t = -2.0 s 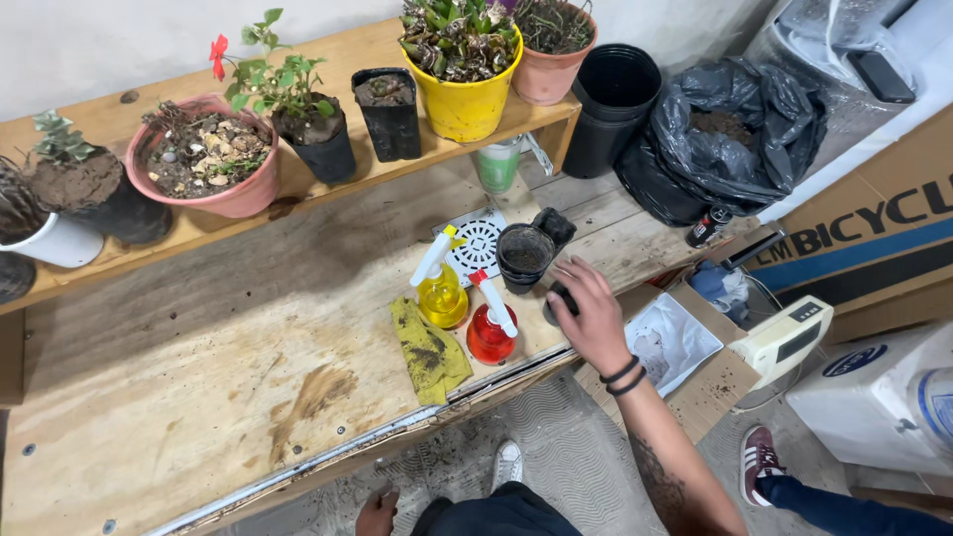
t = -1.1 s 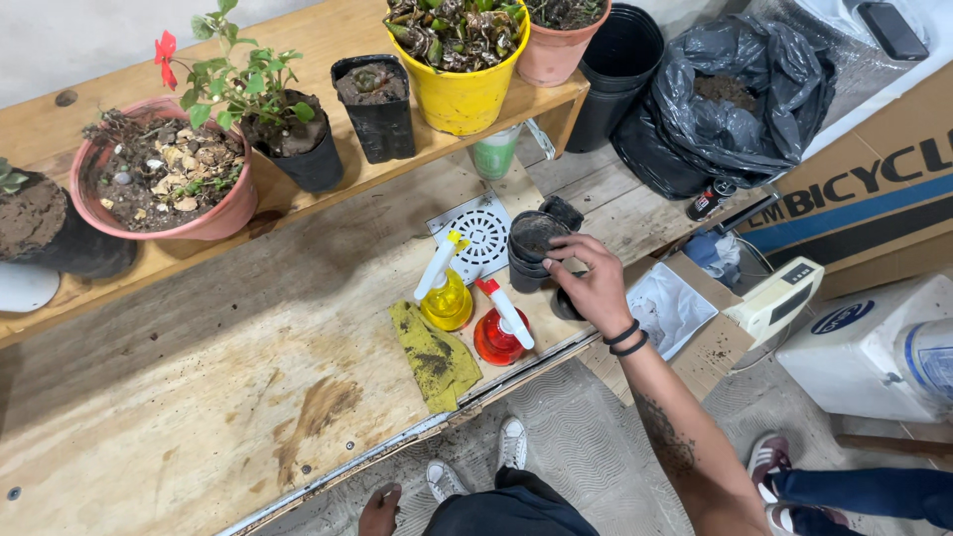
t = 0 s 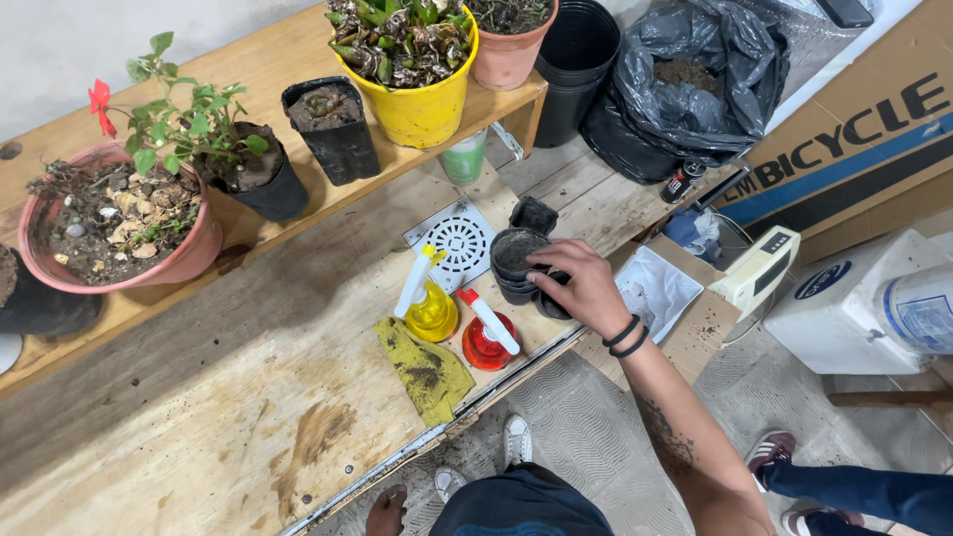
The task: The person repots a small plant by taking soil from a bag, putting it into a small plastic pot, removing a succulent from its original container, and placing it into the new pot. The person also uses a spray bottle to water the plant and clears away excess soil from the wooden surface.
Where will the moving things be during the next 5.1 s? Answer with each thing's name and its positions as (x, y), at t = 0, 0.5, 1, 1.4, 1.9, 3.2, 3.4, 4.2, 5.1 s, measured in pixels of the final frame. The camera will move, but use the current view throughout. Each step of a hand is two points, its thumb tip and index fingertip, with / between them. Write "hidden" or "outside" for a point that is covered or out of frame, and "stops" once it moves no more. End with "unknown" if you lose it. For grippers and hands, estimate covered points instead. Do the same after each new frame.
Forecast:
round black plastic pot: (518, 255) (520, 253) (513, 259) (511, 265) (513, 260) (411, 473) (407, 469) (385, 445) (463, 440)
left hand: (405, 479)/(402, 485) (409, 481)/(403, 488) (412, 486)/(410, 488) (421, 500)/(419, 503) (418, 497)/(416, 496) (443, 436)/(388, 410) (429, 437)/(375, 417) (423, 438)/(391, 406) (472, 462)/(462, 428)
right hand: (528, 279)/(528, 261) (532, 271)/(553, 279) (520, 280)/(532, 285) (523, 279)/(525, 281) (532, 272)/(530, 265) (427, 488)/(423, 424) (417, 478)/(400, 418) (433, 445)/(429, 430) (449, 487)/(464, 410)

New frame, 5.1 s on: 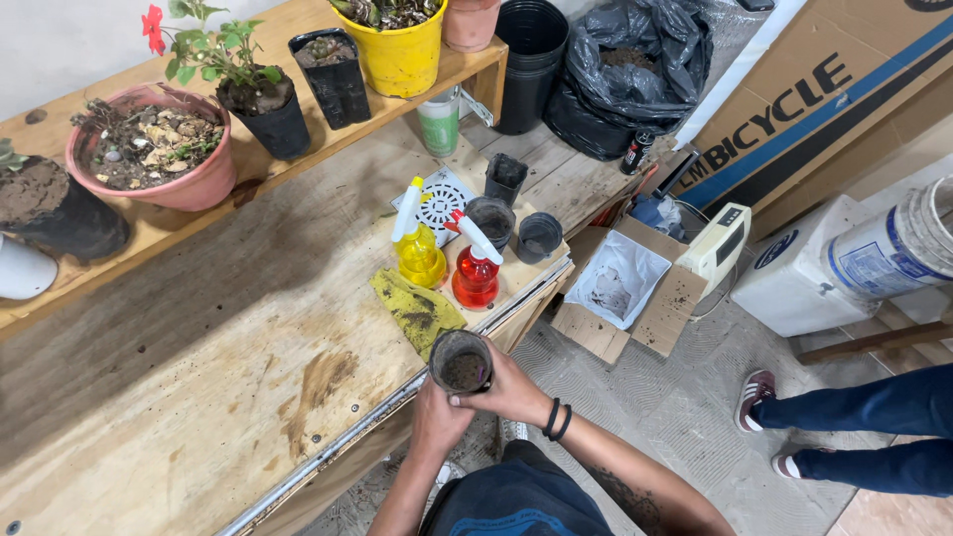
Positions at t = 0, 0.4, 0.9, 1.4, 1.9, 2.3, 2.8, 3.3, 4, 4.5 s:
round black plastic pot: (462, 363) (496, 377) (532, 343) (434, 370) (368, 390) (412, 384) (486, 370) (629, 276) (683, 86) (649, 82)
left hand: (471, 389)/(459, 363) (494, 405)/(483, 384) (547, 364)/(522, 346) (469, 366)/(420, 364) (400, 388)/(351, 384) (441, 394)/(402, 366) (475, 410)/(450, 352) (587, 372)/(571, 318) (676, 126)/(663, 105) (650, 102)/(639, 86)
right hand: (452, 404)/(460, 339) (489, 408)/(493, 355) (539, 369)/(524, 320) (501, 376)/(463, 341) (462, 407)/(433, 385) (439, 410)/(419, 369) (482, 403)/(474, 355) (607, 294)/(613, 277) (669, 91)/(688, 81) (646, 94)/(658, 70)

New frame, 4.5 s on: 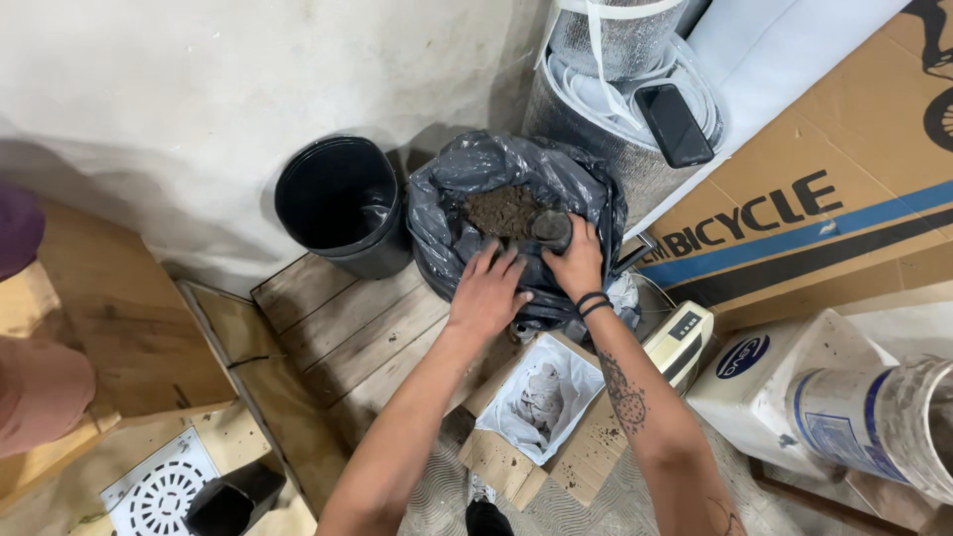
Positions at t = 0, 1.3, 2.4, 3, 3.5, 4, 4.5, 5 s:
round black plastic pot: (552, 231) (544, 227) (542, 212) (539, 206) (509, 209) (457, 242) (466, 273) (447, 302)
left hand: (532, 293)/(523, 259) (490, 185)/(495, 177) (522, 139)/(543, 128) (563, 225)/(556, 216) (542, 229)/(497, 177) (491, 259)/(442, 215) (490, 304)/(450, 243) (477, 325)/(429, 264)
right hand: (546, 249)/(566, 213) (544, 243)/(544, 210) (517, 225)/(541, 188) (518, 228)/(544, 191) (503, 248)/(528, 180) (515, 245)/(490, 219) (463, 326)/(451, 279) (457, 358)/(450, 311)

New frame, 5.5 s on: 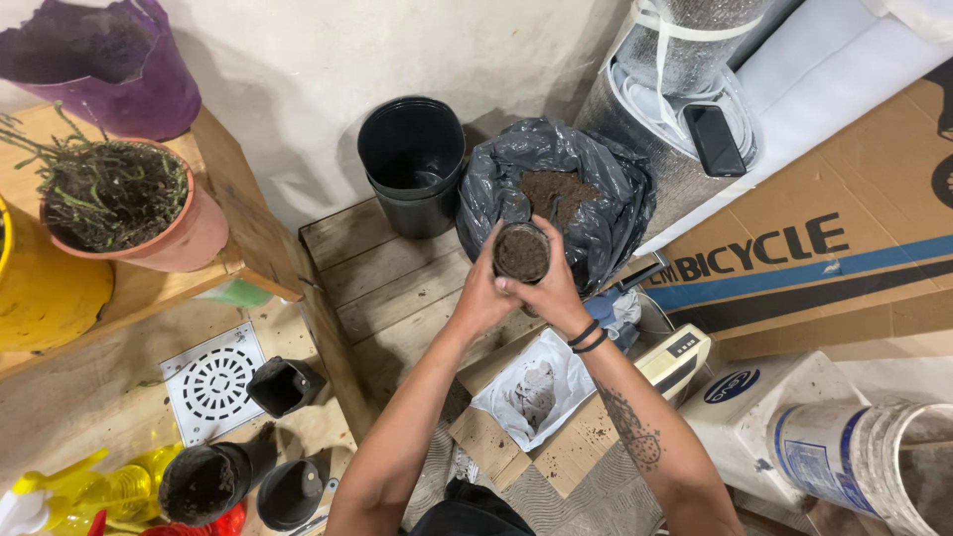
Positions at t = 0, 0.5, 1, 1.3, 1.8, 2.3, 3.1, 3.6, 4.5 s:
round black plastic pot: (521, 253) (598, 196) (594, 186) (590, 186) (594, 195) (587, 208) (594, 201) (568, 221) (398, 347)
left hand: (530, 296)/(501, 222) (515, 328)/(481, 255) (513, 336)/(481, 269) (515, 335)/(482, 265) (519, 336)/(493, 270) (526, 339)/(505, 276) (527, 344)/(506, 280) (545, 304)/(502, 226) (415, 377)/(366, 320)
right hand: (495, 284)/(535, 213) (582, 210)/(600, 185) (586, 205)/(596, 170) (586, 203)/(591, 171) (587, 211)/(592, 180) (581, 227)/(584, 192) (590, 218)/(593, 189) (545, 246)/(577, 202) (370, 399)/(373, 307)

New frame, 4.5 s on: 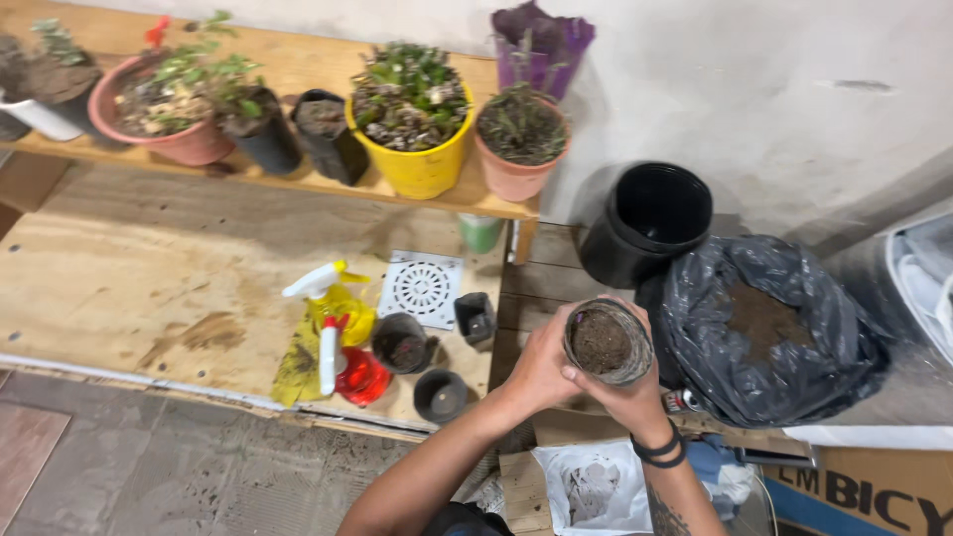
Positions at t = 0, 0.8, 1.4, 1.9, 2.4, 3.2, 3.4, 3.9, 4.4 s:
round black plastic pot: (606, 342) (65, 470) (98, 338) (55, 290) (46, 299) outside stops
dusty dark gray nursery pot: (74, 97) (74, 97) (74, 97) (74, 97) (74, 97) (88, 105) (107, 100) (115, 141) (72, 292)
small succulent with soil root ball: (58, 63) (58, 63) (58, 63) (58, 63) (58, 63) (61, 64) (82, 62) (92, 111) (48, 268)
left hand: (606, 374)/(598, 307) (233, 444)/(209, 376) (211, 346)/(188, 314) (171, 316)/(148, 277) (159, 337)/(163, 284) (108, 336)/(113, 290) (105, 337)/(111, 292) (108, 332)/(108, 283) (109, 310)/(107, 257)
right hand: (560, 367)/(610, 300) (230, 478)/(265, 397) (207, 417)/(215, 368) (212, 375)/(222, 337) (162, 367)/(178, 335) (72, 126)/(139, 103) (87, 119)/(146, 101) (101, 163)/(161, 140) (59, 313)/(95, 273)

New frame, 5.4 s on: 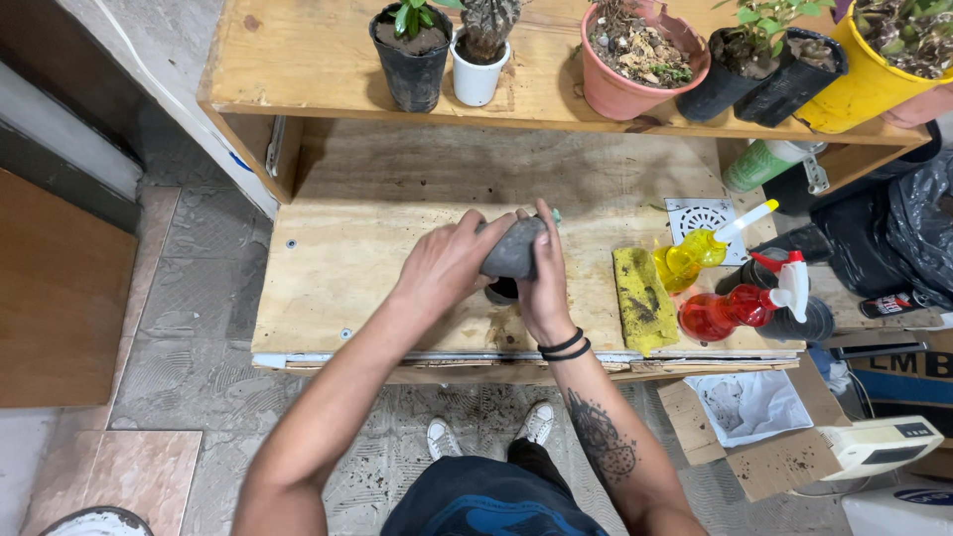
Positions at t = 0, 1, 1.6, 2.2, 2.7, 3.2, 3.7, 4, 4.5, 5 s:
round black plastic pot: (502, 290) (502, 290) (502, 290) (502, 290) (502, 290) (502, 290) (502, 290) (502, 290) (524, 275) (529, 275)
dusty dark gray nursery pot: (514, 249) (532, 253) (537, 248) (529, 236) (431, 227) (393, 264) (362, 284) stops
small succulent with soil root ball: (554, 219) hidden (543, 278) (534, 273) (536, 256) (558, 261) (567, 267) (572, 273) stops
left hand: (485, 273)/(510, 217) (548, 259)/(554, 219) (551, 251)/(564, 209) (531, 235)/(537, 186) (418, 220)/(413, 194) (397, 277)/(351, 251) (383, 319)/(304, 288) (497, 334)/(453, 281) (527, 309)/(502, 256) (536, 313)/(512, 263)
right hand: (547, 226)/(540, 195) (562, 241)/(538, 233) (565, 249)/(536, 240) (564, 252)/(536, 232) (561, 262)/(546, 238) (586, 258)/(573, 234) (594, 266)/(582, 240) (601, 274)/(585, 248) (602, 286)/(585, 261) (609, 274)/(585, 253)

